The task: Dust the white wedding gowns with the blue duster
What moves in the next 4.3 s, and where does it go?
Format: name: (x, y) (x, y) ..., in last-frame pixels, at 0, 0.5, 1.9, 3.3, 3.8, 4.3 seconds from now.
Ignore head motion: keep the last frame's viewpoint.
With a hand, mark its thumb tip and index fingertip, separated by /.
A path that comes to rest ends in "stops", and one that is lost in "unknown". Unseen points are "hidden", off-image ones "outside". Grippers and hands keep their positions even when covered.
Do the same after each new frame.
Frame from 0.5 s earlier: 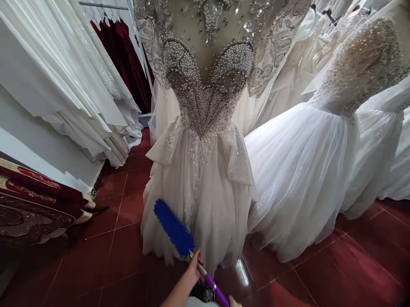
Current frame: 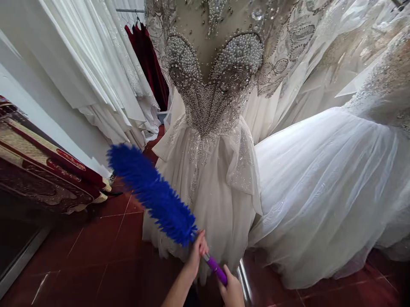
blue duster with purple handle: (181, 223) (214, 271) outside (225, 249) outside (277, 262)
left hand: (205, 231)/(200, 246) (235, 266)/(234, 276) (223, 297)/(223, 302) (240, 258)/(243, 256) (273, 300)/(279, 304) (317, 266)/(313, 261)
right hand: (221, 279)/(218, 269) outside outside/(265, 297) (292, 302)/(282, 293) outside (344, 278)/(328, 267)

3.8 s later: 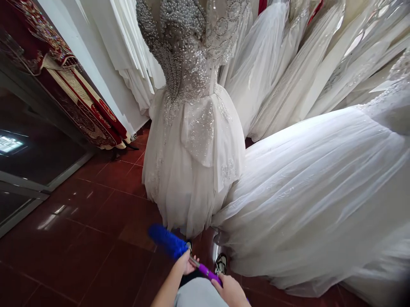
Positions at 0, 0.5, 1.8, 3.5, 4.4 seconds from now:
blue duster with purple handle: (180, 251) (192, 209) (234, 113) (251, 282) (245, 194)
left hand: (191, 244)/(194, 248) (214, 220)/(219, 221) (227, 157)/(229, 154) outside (248, 218)/(243, 223)
right hand: (214, 275)/(216, 279) (245, 250)/(243, 242) (217, 191)/(211, 198) unknown

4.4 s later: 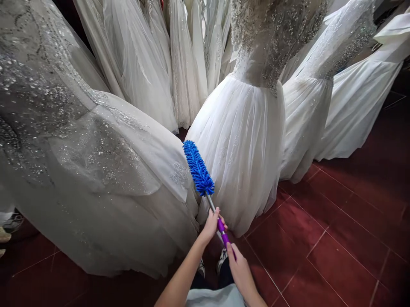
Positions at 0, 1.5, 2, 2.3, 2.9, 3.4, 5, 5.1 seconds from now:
blue duster with purple handle: (204, 185) (214, 148) (214, 149) (209, 140) (226, 175) (251, 215) (302, 195) (310, 172)
right hand: (227, 243)/(224, 250) (232, 180)/(229, 185) (236, 188)/(232, 192) (219, 170)/(216, 175) (256, 223)/(255, 225) (293, 272)/(292, 270) (340, 190)/(336, 189) (346, 173)/(341, 174)

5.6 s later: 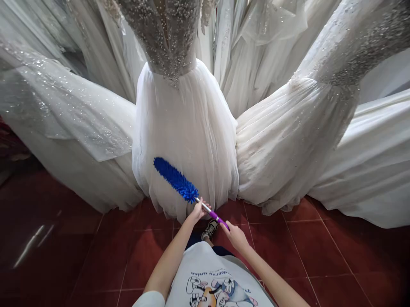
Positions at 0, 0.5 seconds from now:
blue duster with purple handle: (191, 194) (184, 213)
left hand: (202, 197)/(205, 200) (199, 218)/(204, 217)
right hand: (222, 225)/(223, 226) (232, 243)/(234, 246)

